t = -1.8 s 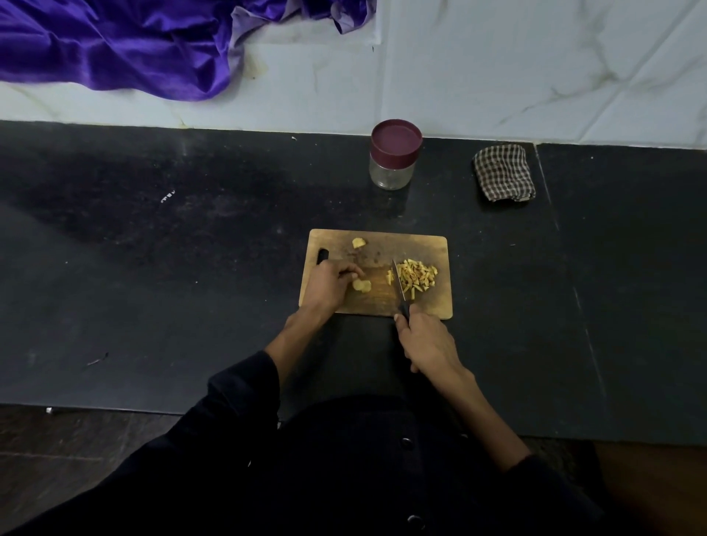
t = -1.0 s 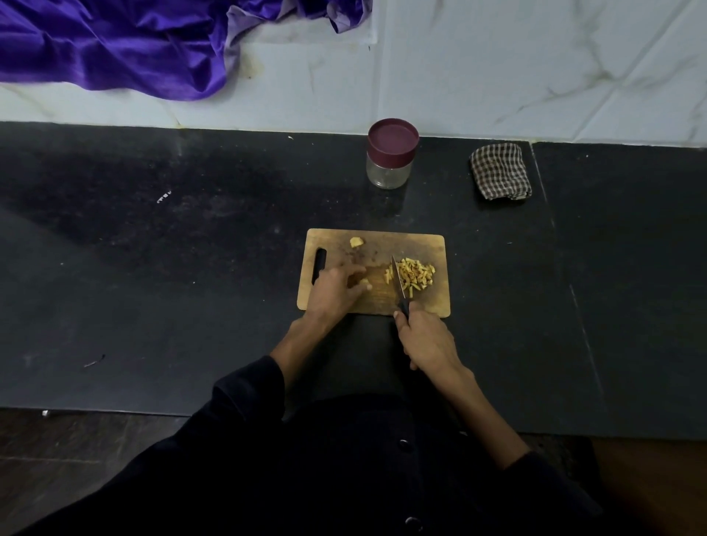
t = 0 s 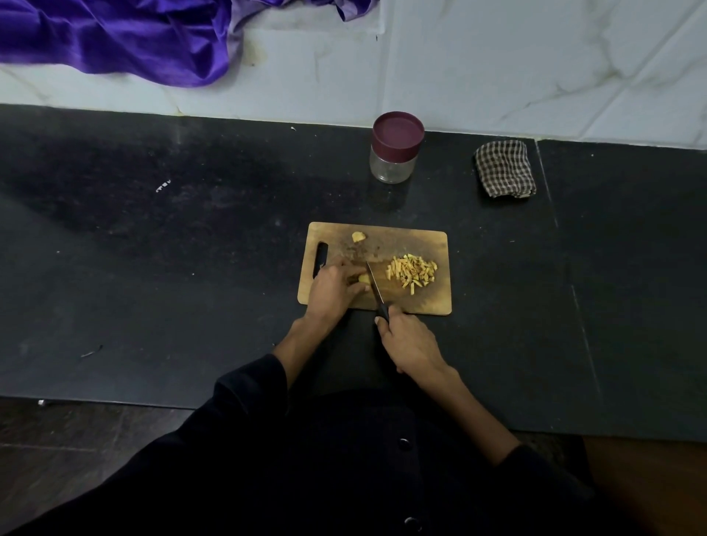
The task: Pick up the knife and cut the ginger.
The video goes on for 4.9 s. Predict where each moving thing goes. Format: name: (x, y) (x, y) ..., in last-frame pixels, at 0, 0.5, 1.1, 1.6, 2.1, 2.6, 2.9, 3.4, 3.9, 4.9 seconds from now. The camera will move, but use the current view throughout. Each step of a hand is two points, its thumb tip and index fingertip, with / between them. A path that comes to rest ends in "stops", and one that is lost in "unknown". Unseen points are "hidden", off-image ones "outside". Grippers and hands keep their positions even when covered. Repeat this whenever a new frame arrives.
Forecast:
black-handled knife: (381, 304) (380, 314) (390, 303) (378, 304) (376, 306) (378, 305) (397, 298) (375, 299) (373, 297) (377, 305)
left hand: (366, 287)/(365, 268) (366, 287)/(363, 271) (366, 291)/(359, 263) (359, 274)/(359, 268) (359, 275)/(360, 273) (360, 276)/(361, 275) (359, 276)/(360, 273) (356, 275)/(358, 270) (357, 286)/(361, 273) (357, 284)/(358, 271)

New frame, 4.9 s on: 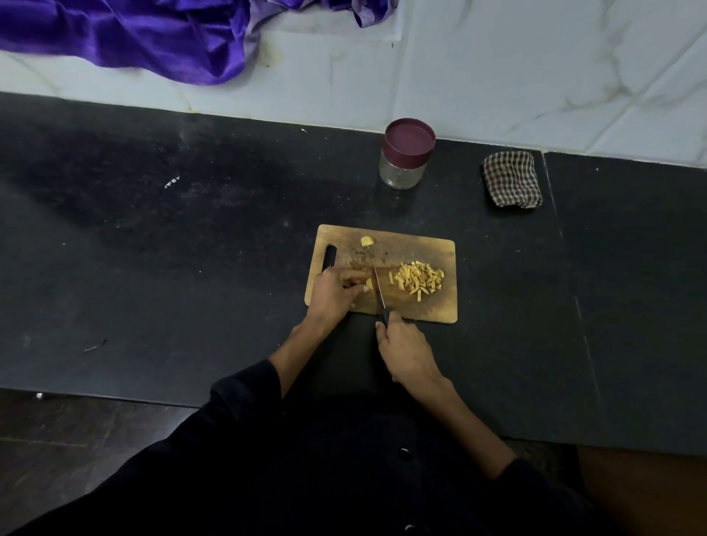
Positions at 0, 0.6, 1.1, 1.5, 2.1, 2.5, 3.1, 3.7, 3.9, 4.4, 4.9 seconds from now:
black-handled knife: (384, 309) (376, 309) (377, 311) (388, 307) (374, 315) (406, 303) (403, 301) (415, 296) (414, 298) (410, 300) (403, 302)
ginger slice: (367, 241) (367, 241) (367, 241) (367, 241) (367, 241) (367, 241) (367, 241) (367, 240) (368, 242) (376, 277) (372, 284)
left hand: (365, 287)/(365, 274) (363, 282)/(365, 278) (363, 283)/(366, 280) (364, 281)/(369, 278) (346, 277)/(353, 272) (348, 276)/(356, 273) (350, 276)/(357, 271) (368, 237)/(370, 234) (369, 239)/(371, 237) (370, 272)/(372, 267) (365, 286)/(373, 271)
right hand: (376, 319)/(383, 327) (374, 323)/(379, 325) (376, 326)/(381, 326) (384, 320)/(391, 324) (370, 326)/(377, 329) (401, 313)/(406, 318) (400, 307)/(407, 312) (410, 304)/(417, 308) (409, 304)/(415, 309) (405, 308)/(411, 312) (399, 312)/(403, 318)

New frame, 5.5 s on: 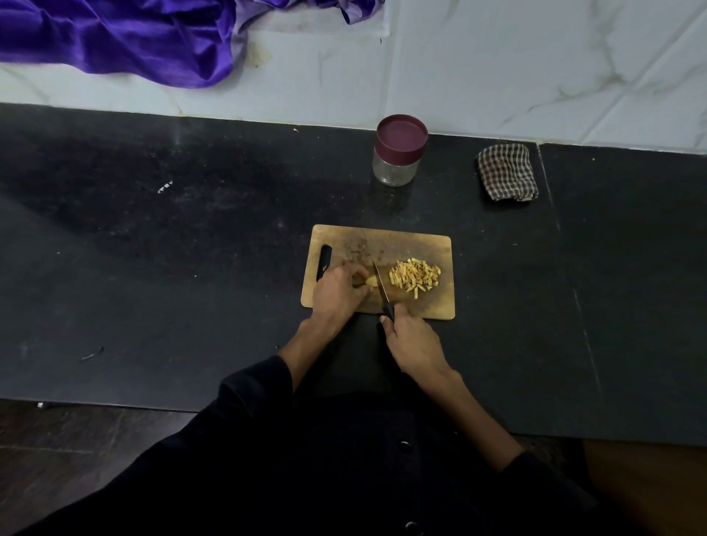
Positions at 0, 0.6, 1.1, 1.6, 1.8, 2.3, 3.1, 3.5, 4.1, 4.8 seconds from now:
black-handled knife: (388, 304) (384, 301) (389, 321) (386, 305) (388, 301) (388, 303) (384, 308) (397, 307) (383, 306) (391, 310)
left hand: (370, 288)/(366, 276) (367, 286)/(367, 276) (367, 284)/(367, 281) (365, 286)/(360, 276) (366, 286)/(360, 278) (365, 285)/(366, 278) (365, 284)/(368, 282) (367, 286)/(366, 284) (361, 285)/(366, 278) (357, 298)/(366, 269)
right hand: (382, 314)/(390, 317) (380, 313)/(387, 315) (387, 335)/(394, 338) (384, 316)/(390, 321) (384, 311)/(391, 318) (380, 313)/(387, 321) (381, 322)/(388, 330) (392, 318)/(399, 324) (375, 316)/(383, 324) (386, 323)/(394, 327)

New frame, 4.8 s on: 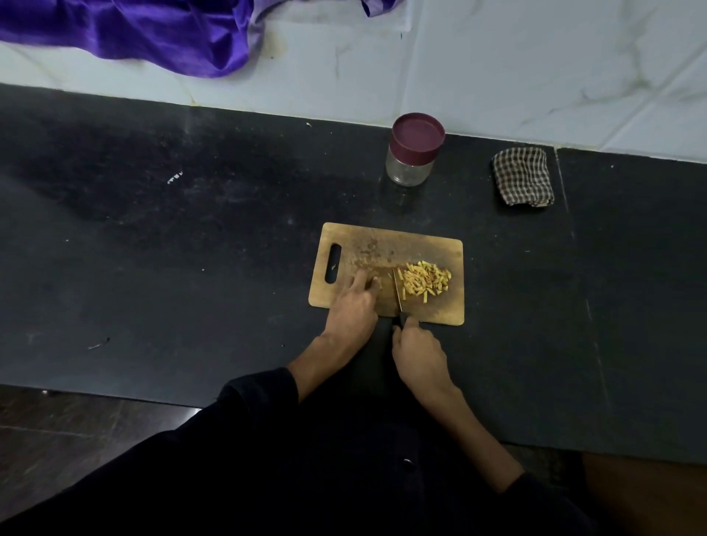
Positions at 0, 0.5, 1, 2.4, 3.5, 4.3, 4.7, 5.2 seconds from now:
black-handled knife: (400, 313) (389, 309) (386, 310) (387, 307) (399, 310) (401, 318) (426, 313) (482, 325)
left hand: (365, 299)/(375, 270) (356, 303)/(374, 281) (358, 310)/(374, 285) (357, 311)/(372, 287) (351, 300)/(368, 282) (352, 301)/(368, 282) (355, 301)/(368, 287) (366, 304)/(376, 288)
right hand: (394, 326)/(402, 330) (383, 321)/(390, 328) (388, 325)/(392, 325) (382, 321)/(389, 324) (392, 321)/(401, 325) (398, 326)/(406, 329) (422, 321)/(426, 324) (481, 330)/(474, 338)

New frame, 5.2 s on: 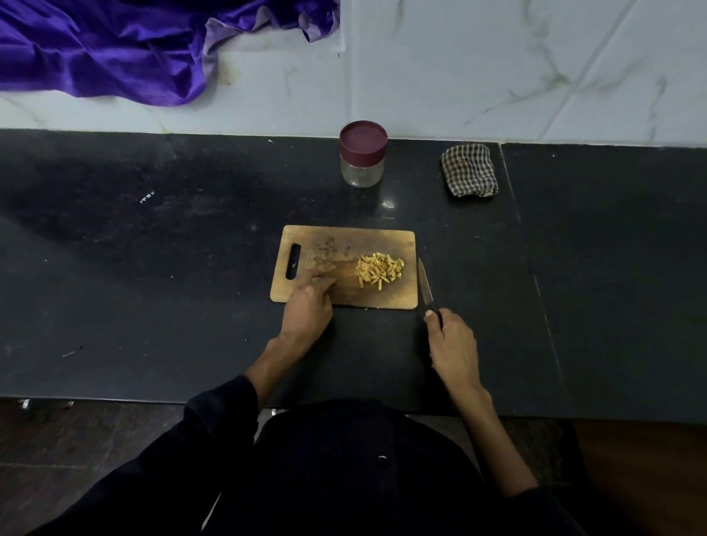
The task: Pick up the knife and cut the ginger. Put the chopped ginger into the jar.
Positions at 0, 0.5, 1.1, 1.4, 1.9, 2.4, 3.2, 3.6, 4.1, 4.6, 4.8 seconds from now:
black-handled knife: (430, 304) (450, 283) stops
clear jar: (362, 170) (362, 170) (362, 170) (362, 170) (360, 171) (339, 182) (340, 266) (346, 264) (345, 264) (369, 267) (403, 260)
maroon jar lid: (363, 143) (363, 143) (363, 143) (363, 143) (359, 145) (366, 171) (368, 264) (371, 262) (374, 264) (408, 270) (471, 273)
left hand: (323, 295)/(333, 280) (369, 280)/(384, 258) (367, 261)/(384, 239) (351, 226)/(350, 193) (331, 180)/(327, 152) (311, 168)/(297, 167) (330, 232)/(348, 241) (329, 230)/(347, 240) (331, 230)/(348, 238) (365, 232)/(371, 244) (402, 227)/(413, 243)
right hand: (430, 309)/(428, 319) (450, 285)/(456, 285) (447, 276)/(461, 279) (392, 212)/(409, 196) (334, 149)/(351, 115) (350, 152)/(373, 139) (359, 284)/(365, 229) (372, 266)/(385, 217) (364, 265)/(380, 227) (397, 294)/(414, 237) (456, 300)/(480, 239)

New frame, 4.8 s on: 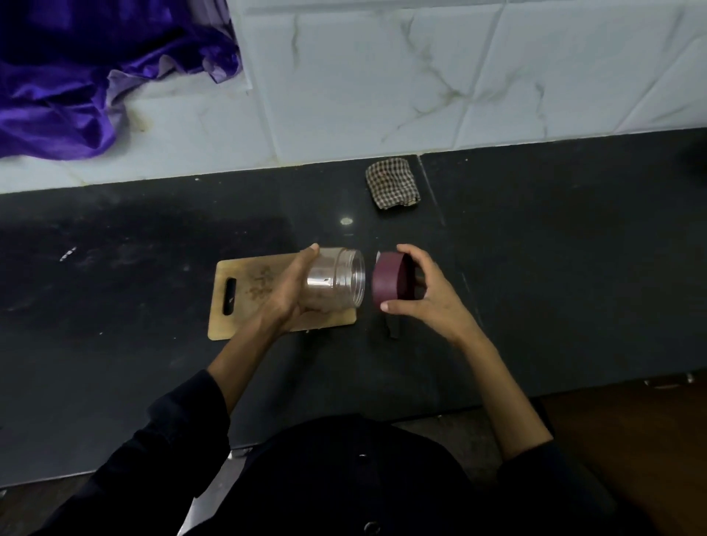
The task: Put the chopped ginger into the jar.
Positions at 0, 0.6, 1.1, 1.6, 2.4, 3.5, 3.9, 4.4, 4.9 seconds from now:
clear jar: (333, 279) (353, 278) (302, 280) (252, 284) (255, 284) stops
maroon jar lid: (393, 281) (440, 283) stops
pinch of chopped ginger: hidden hidden hidden hidden hidden (296, 257) (254, 285) stops
left hand: (320, 248)/(337, 261) (347, 245)/(360, 259) (269, 263)/(293, 264) (269, 304)/(228, 255) (274, 306)/(240, 262) stops
right hand: (381, 309)/(395, 249) (423, 299)/(432, 254) (291, 301)/(304, 246) (228, 302)/(242, 243) (319, 306)/(332, 270) (285, 264)/(284, 256) (268, 256)/(263, 246) (314, 279)/(324, 267) (311, 280)/(306, 274)

